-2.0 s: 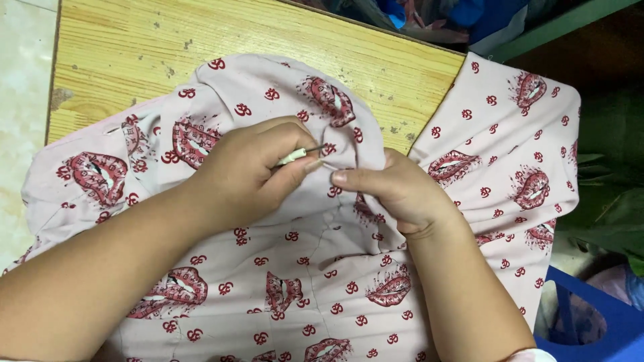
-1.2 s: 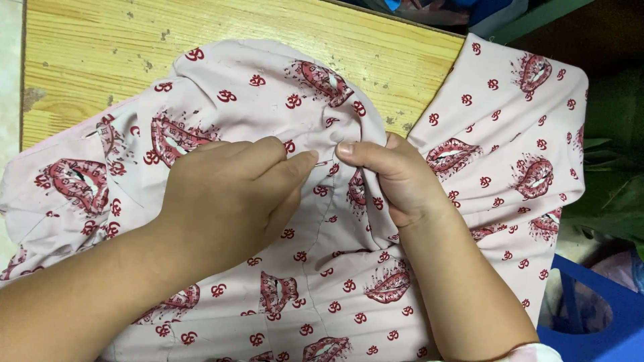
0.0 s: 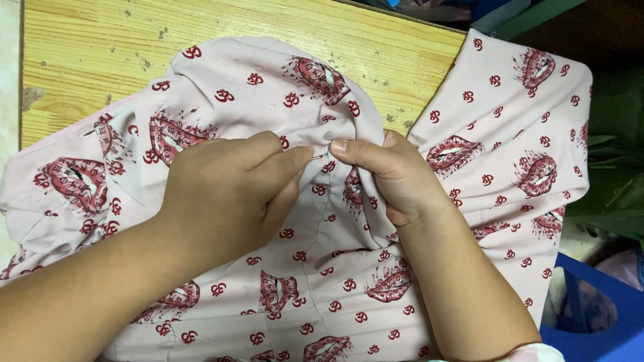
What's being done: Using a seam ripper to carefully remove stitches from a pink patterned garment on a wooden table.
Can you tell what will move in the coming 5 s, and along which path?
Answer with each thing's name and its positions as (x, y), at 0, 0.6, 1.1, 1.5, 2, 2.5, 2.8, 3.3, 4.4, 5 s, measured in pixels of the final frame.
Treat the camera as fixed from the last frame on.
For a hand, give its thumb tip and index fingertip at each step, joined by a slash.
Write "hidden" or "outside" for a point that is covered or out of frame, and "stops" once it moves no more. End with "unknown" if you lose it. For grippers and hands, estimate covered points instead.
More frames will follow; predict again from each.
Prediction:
left hand: (290, 165)/(305, 154) (288, 164)/(313, 153) (295, 167)/(306, 162) (293, 168)/(307, 163) (297, 169)/(312, 158) (291, 170)/(311, 161) (293, 165)/(309, 160) (290, 157)/(311, 144) (294, 176)/(305, 168) (296, 173)/(305, 163)

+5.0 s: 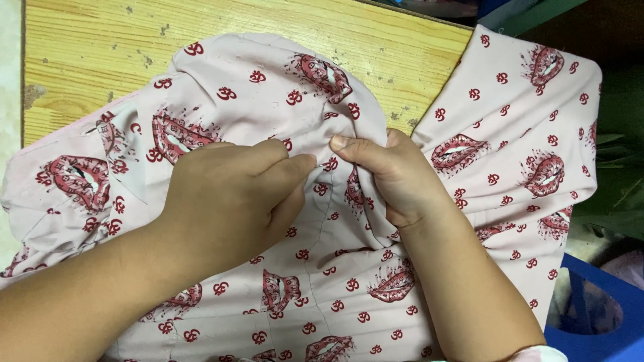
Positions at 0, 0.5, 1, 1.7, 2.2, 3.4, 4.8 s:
white-handled seam ripper: (316, 168) (320, 162) (320, 168) (317, 166) hidden (320, 170) (291, 150)
left hand: (298, 172)/(307, 162) (299, 171)/(313, 157) (298, 176)/(315, 167) (302, 171)/(311, 161) (296, 168)/(312, 160) (302, 173)/(313, 168) (307, 158)/(300, 168)
right hand: (333, 146)/(325, 132) (333, 147)/(323, 134) (332, 144)/(325, 132) (332, 143)/(324, 128) (333, 142)/(324, 130) (333, 142)/(325, 132) (321, 189)/(326, 172)

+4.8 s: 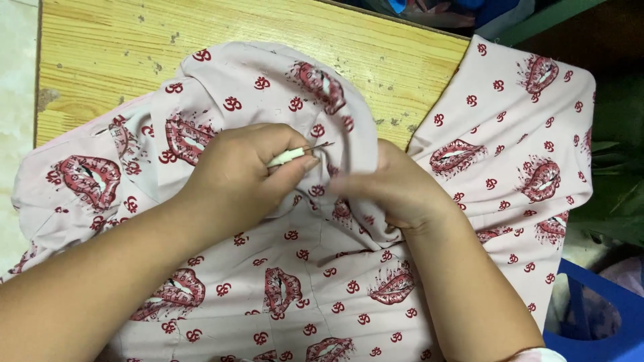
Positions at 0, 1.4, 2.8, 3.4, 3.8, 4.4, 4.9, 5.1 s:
pink garment with red lip print: (320, 215) (330, 212) (334, 212) (316, 217) (318, 214) (330, 212) stops
white-handled seam ripper: (296, 154) (327, 180) (331, 177) (289, 98) (271, 70) (326, 179) (321, 175) (322, 175)
left hand: (311, 161)/(305, 171) (302, 185)/(313, 179) (316, 177)/(331, 169) (294, 102)/(292, 102) (285, 73)/(288, 68) (320, 178)/(322, 165) (315, 171)/(306, 170) (313, 170)/(299, 178)
right hand: (325, 192)/(329, 176) (338, 166)/(331, 149) (340, 202)/(330, 168) (334, 209)/(320, 183) (333, 204)/(327, 187) (347, 162)/(339, 152) stops

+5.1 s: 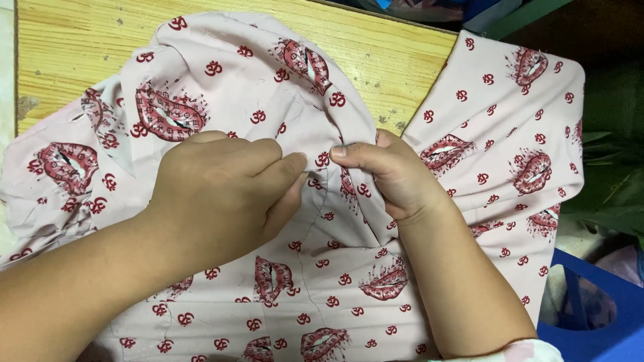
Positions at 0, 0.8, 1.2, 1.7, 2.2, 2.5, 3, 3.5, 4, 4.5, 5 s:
white-handled seam ripper: (306, 172) (306, 172) (307, 171) (292, 130) (309, 174) (309, 174) (311, 171) (308, 173) (313, 169) (308, 171) (308, 166)
left hand: (296, 166)/(283, 175) (296, 166)/(286, 172) (295, 166)/(287, 173) (282, 130)/(287, 128) (296, 172)/(274, 188) (297, 171)/(277, 186) (300, 169)/(305, 167) (295, 172)/(281, 180) (299, 164)/(299, 170) (292, 170)/(273, 183) (293, 164)/(284, 171)
right hand: (332, 158)/(326, 146) (332, 156)/(330, 151) (331, 157)/(325, 147) (330, 174)/(321, 153) (330, 169)/(318, 146) (331, 168)/(320, 146) (329, 169)/(320, 150) (331, 167)/(319, 144) stops

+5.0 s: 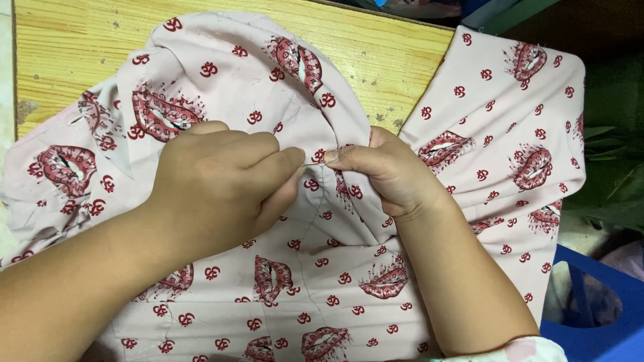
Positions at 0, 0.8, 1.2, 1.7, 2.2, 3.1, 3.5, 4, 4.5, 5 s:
white-handled seam ripper: (304, 166) (306, 167) (302, 148) (303, 162) (289, 126) (308, 172) stops
left hand: (289, 163)/(280, 171) (291, 165)/(276, 176) (293, 150)/(296, 150) (293, 160)/(290, 160) (279, 121)/(277, 120) (303, 169)/(267, 186) (301, 160)/(270, 175) (304, 162)/(296, 167) (302, 163)/(279, 174) (303, 163)/(285, 172)

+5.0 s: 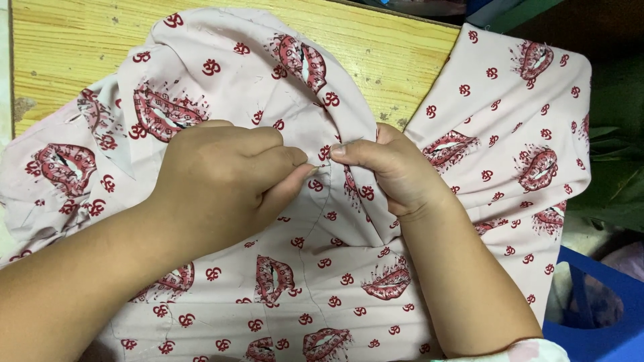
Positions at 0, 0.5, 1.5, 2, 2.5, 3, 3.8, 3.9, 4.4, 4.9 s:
left hand: (307, 163)/(289, 171) (307, 162)/(291, 170) (307, 162)/(298, 172) (308, 169)/(292, 173) (306, 165)/(277, 181) (308, 163)/(299, 171) (306, 162)/(293, 171) (307, 163)/(294, 172) (302, 163)/(302, 170) (304, 166)/(279, 180)

